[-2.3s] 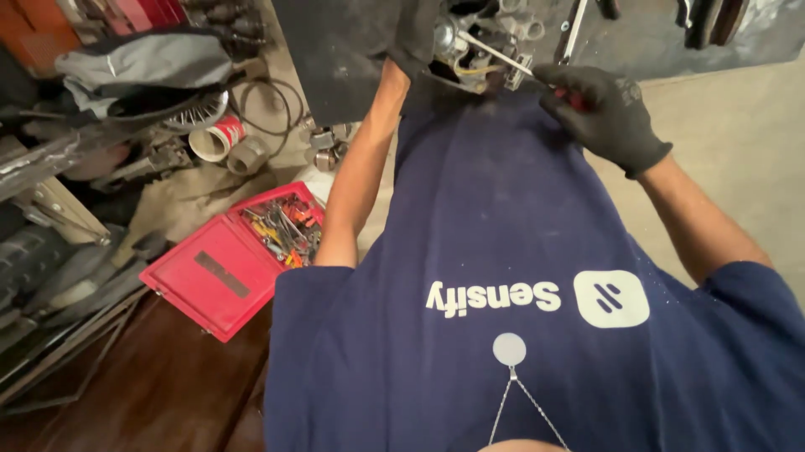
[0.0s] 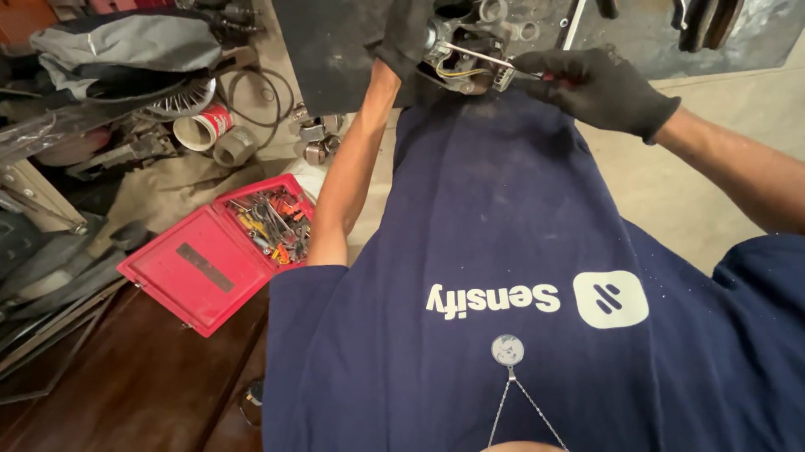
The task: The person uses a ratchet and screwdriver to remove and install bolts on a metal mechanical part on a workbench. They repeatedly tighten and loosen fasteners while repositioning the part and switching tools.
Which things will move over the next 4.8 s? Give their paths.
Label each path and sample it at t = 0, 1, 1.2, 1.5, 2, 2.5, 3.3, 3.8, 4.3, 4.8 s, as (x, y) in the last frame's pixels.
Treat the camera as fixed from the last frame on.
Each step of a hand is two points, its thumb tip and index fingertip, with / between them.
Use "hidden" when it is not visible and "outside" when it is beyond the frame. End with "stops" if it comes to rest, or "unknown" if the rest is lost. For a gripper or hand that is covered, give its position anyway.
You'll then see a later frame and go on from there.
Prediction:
red-handled screwdriver: (518, 68) (531, 72) (590, 63) outside (551, 12) outside (574, 5) (607, 23) (566, 57) (569, 52)
metal mechanical assembly: hidden hidden hidden (506, 57) (503, 78) (503, 72) outside outside (531, 21) (532, 22)
right hand: (530, 88)/(516, 63) (552, 96)/(538, 59) (571, 87)/(579, 85) outside (517, 27)/(517, 22) outside unknown

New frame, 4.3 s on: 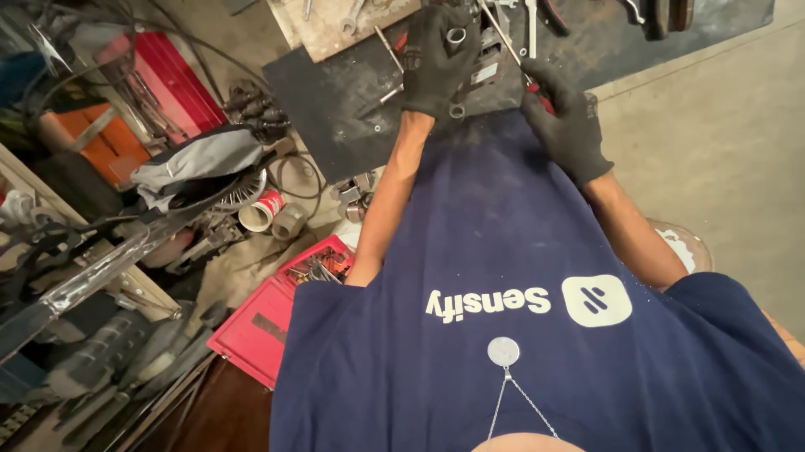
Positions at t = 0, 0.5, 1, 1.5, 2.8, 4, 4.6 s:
red-handled screwdriver: (521, 65) (519, 61) (531, 22) (523, 23) (488, 99) (471, 129) (455, 131)
metal mechanical assembly: (475, 48) (476, 48) (477, 47) (470, 46) (458, 64) (451, 77) (441, 81)
left hand: (469, 26)/(457, 39) (472, 21)/(455, 37) (475, 39)/(466, 20) (471, 26)/(461, 27) (450, 68)/outside (465, 18)/(455, 33) (448, 18)/(454, 7)
right hand: (530, 98)/(525, 65) (530, 89)/(522, 62) (548, 40)/(532, 30) (543, 48)/(524, 33) (488, 121)/(479, 77) (466, 149)/(468, 109) (454, 152)/(452, 111)

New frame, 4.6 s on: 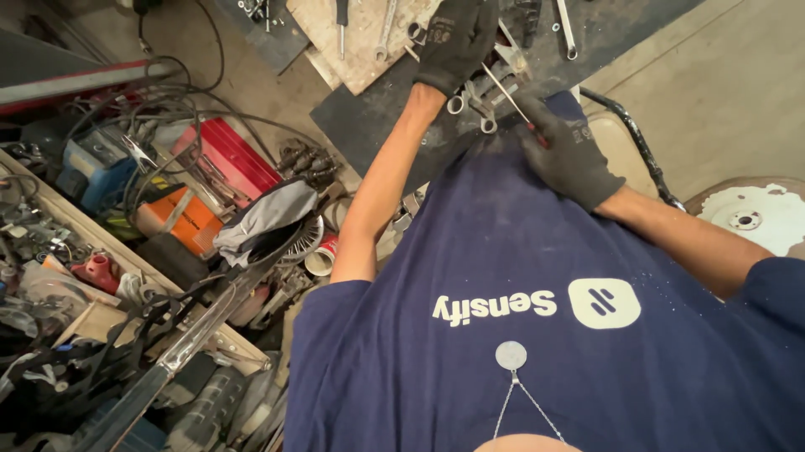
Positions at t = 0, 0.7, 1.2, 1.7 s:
red-handled screwdriver: (519, 110) (516, 100) (556, 70) (487, 12)
left hand: (489, 7)/outside (483, 14)/(481, 33) (444, 9)/(459, 29) (426, 4)/(458, 38)
right hand: (524, 131)/(512, 92) (523, 123)/(511, 81) (556, 93)/(554, 82) (469, 42)/(464, 28)

